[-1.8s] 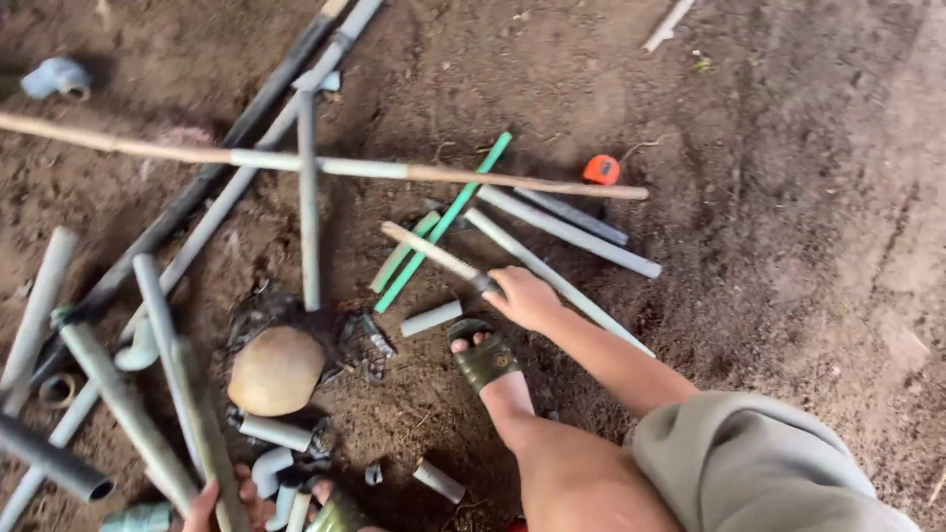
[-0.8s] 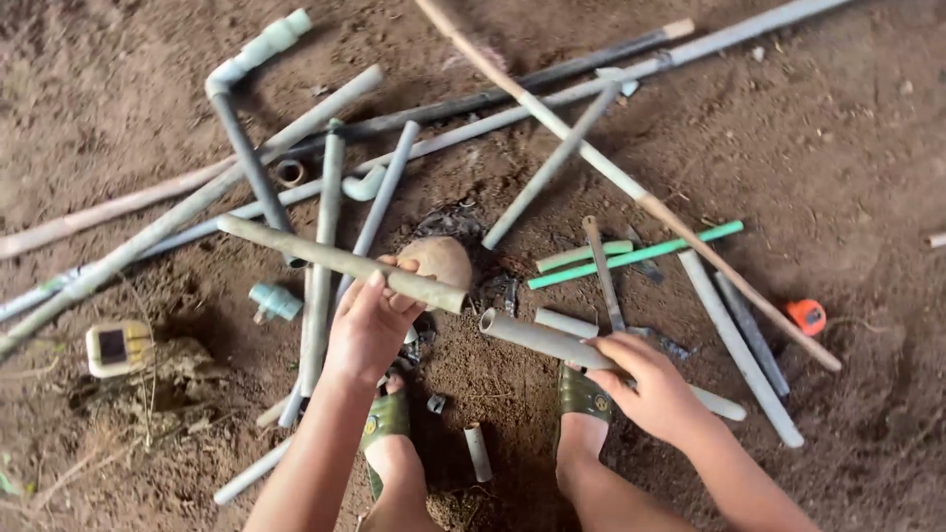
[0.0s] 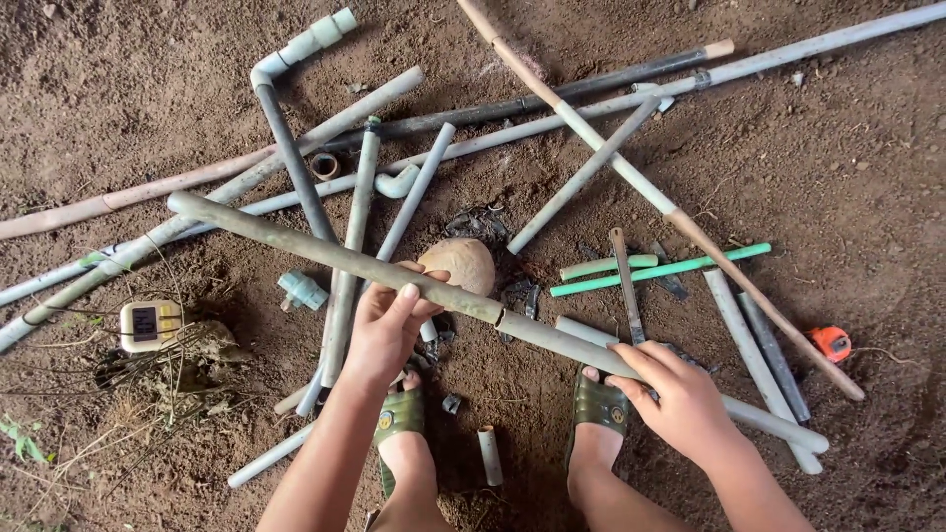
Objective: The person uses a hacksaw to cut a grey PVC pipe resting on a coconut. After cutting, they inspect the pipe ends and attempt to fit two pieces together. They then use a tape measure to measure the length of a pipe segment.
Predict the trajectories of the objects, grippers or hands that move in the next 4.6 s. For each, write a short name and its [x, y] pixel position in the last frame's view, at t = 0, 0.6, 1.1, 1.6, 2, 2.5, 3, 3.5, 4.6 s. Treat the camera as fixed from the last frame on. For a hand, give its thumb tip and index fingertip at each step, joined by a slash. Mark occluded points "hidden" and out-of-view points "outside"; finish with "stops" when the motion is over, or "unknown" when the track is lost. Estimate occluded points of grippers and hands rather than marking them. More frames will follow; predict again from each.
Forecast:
olive-stained PVC pipe: [337, 257] [317, 252] [338, 260] [359, 256] [417, 263] [424, 250] [590, 322] [606, 348] [810, 349]
light grey PVC pipe: [662, 381] [672, 387] [673, 387] [656, 372] [697, 373] [721, 377] [739, 388] stops
wide grey PVC pipe with black and green tip: [352, 248] [352, 248] [352, 248] [352, 248] [352, 248] [352, 248] [352, 248] [352, 248] [487, 236]
left hand: [414, 290]/[420, 271] [424, 296]/[430, 278] [428, 294]/[437, 284] [455, 299]/[446, 293] [467, 314]/[443, 328] [424, 315]/[421, 313] [528, 380]/[530, 373] [419, 316]/[403, 334] [521, 249]/[533, 253]
right hand: [623, 382]/[615, 347] [622, 385]/[613, 350] [620, 382]/[616, 349] [619, 377]/[611, 348] [660, 366]/[658, 340] [695, 378]/[690, 351] [587, 358]/[575, 318] [597, 360]/[593, 350] [823, 363]/[840, 346]

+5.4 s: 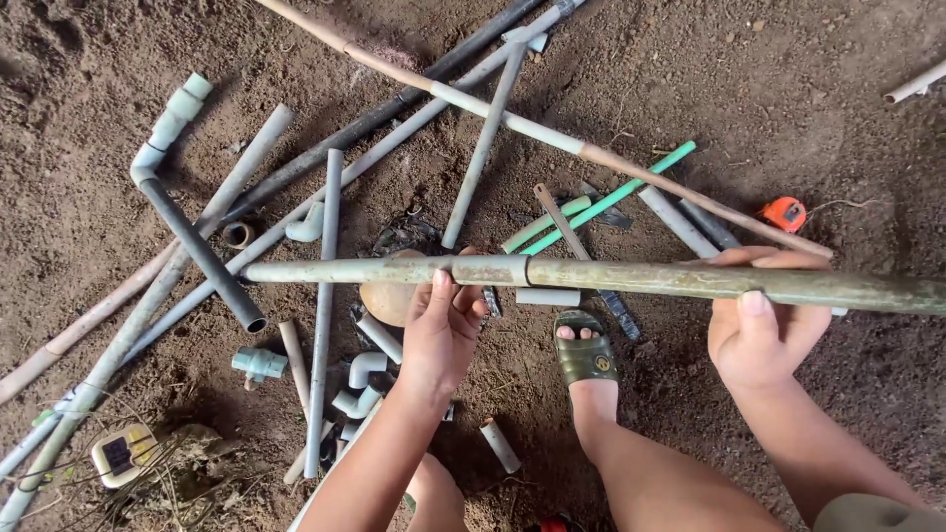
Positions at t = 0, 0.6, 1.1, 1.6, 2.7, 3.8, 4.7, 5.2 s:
olive-stained PVC pipe: [746, 284] [743, 279] [711, 242] [628, 268] stops
wide grey PVC pipe with black and green tip: [387, 270] [379, 272] [383, 276] [406, 261] [581, 318] [635, 335] [665, 351] [641, 353]
dark grey pipe with elbow fitting: [188, 236] [188, 236] [188, 236] [188, 236] [191, 245] [321, 241] [329, 242] [334, 245]
left hand: [444, 274]/[455, 265] [443, 277]/[451, 268] [446, 302]/[454, 299] [441, 304]/[453, 297] [222, 273]/[236, 273] [406, 278]/[413, 269] [434, 278]/[442, 276] [439, 285]/[445, 281]
right hand: [750, 290]/[765, 263] [738, 283]/[750, 258] [701, 232]/[698, 238] [630, 284]/[628, 290] [537, 353]/[515, 330] [552, 332]/[550, 292] [553, 335]/[556, 291] [548, 341]/[555, 304]

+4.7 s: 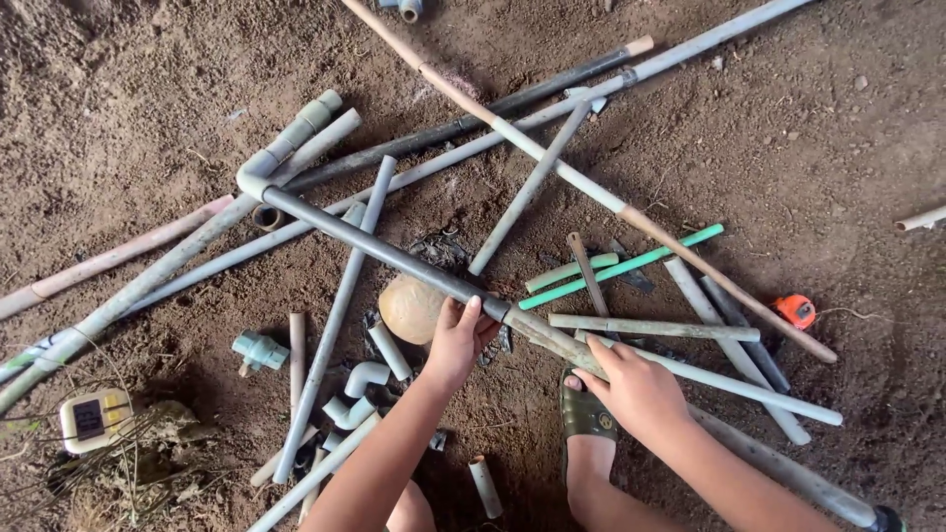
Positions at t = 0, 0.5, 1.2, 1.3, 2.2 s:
wide grey PVC pipe with black and green tip: [695, 417] [668, 413] [650, 409] [649, 408] [634, 395]
dark grey pipe with elbow fitting: [359, 241] [363, 245] [302, 256] [290, 259] [276, 237]
left hand: [477, 298]/[482, 298] [479, 306]/[484, 304] [386, 340]/[385, 344] [360, 334]/[359, 357] [323, 361]/[317, 363]
right hand: [581, 379]/[589, 336] [576, 384]/[585, 348] [568, 399]/[566, 366] stops

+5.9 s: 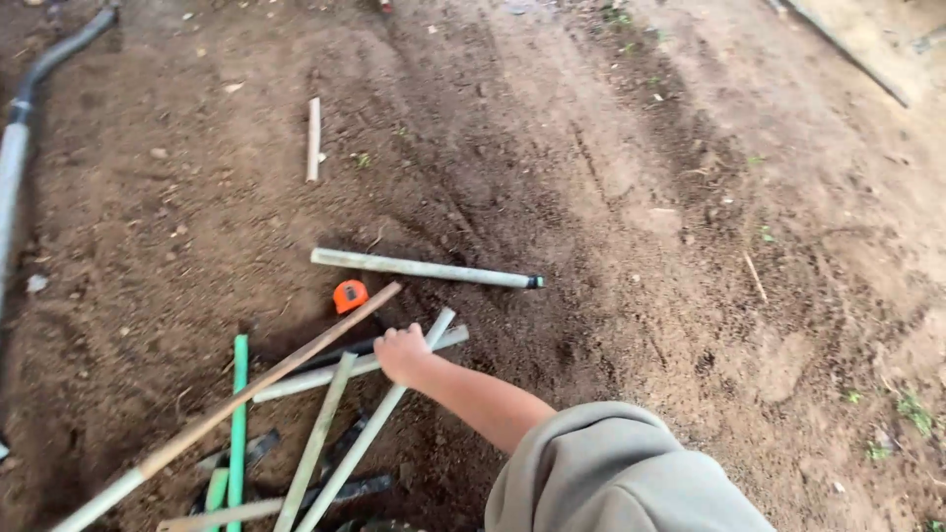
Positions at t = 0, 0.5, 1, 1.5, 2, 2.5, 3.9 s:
light grey PVC pipe: [375, 423] [375, 423] [375, 423] [375, 423] [375, 423] [375, 423] [332, 511]
medium-length grey PVC pipe: [361, 365] [357, 331] [251, 510] outside outside outside outside
right hand: [387, 361]/[387, 352] [390, 348]/[395, 328] [305, 471]/[287, 454] outside outside outside outside

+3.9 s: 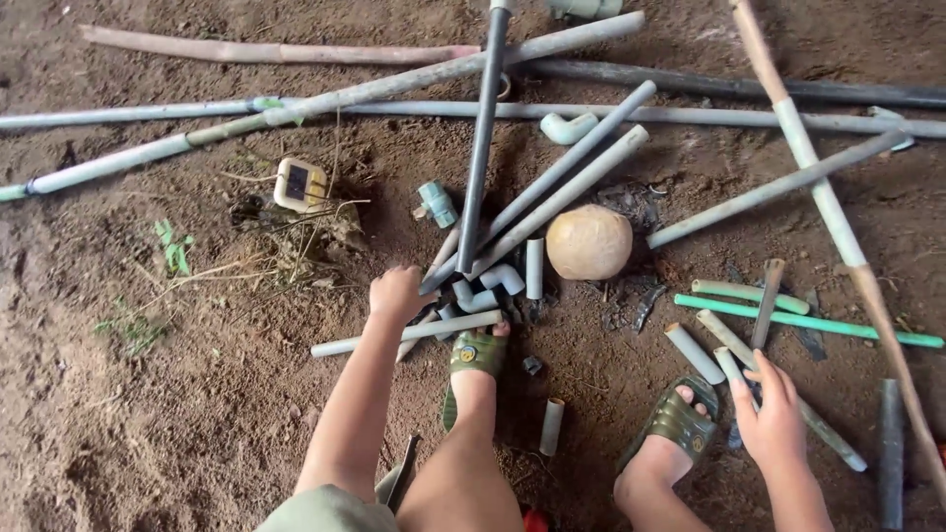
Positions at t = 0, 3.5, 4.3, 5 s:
light grey PVC pipe: [754, 406] [794, 480] stops
thin blue-grey PVC pipe: [535, 189] hidden [751, 184] [697, 171]
orange tape measure: hidden [891, 342] [653, 318] [660, 326]
right hand: [740, 380]/[758, 352] [908, 349]/[939, 331] [658, 311]/[655, 296] [656, 332]/[668, 292]

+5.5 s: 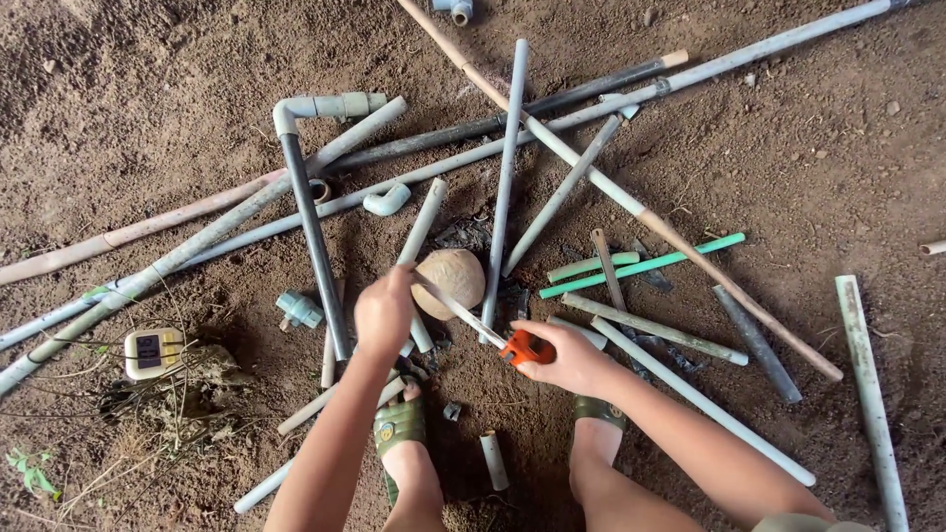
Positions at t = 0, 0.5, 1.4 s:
orange tape measure: [526, 349] [689, 357] [666, 338]
left hand: [406, 280]/[409, 269] [224, 282]/[219, 273] [153, 268]/[171, 266]
right hand: [520, 370]/[515, 326] [697, 381]/[667, 341] [656, 367]/[652, 331]

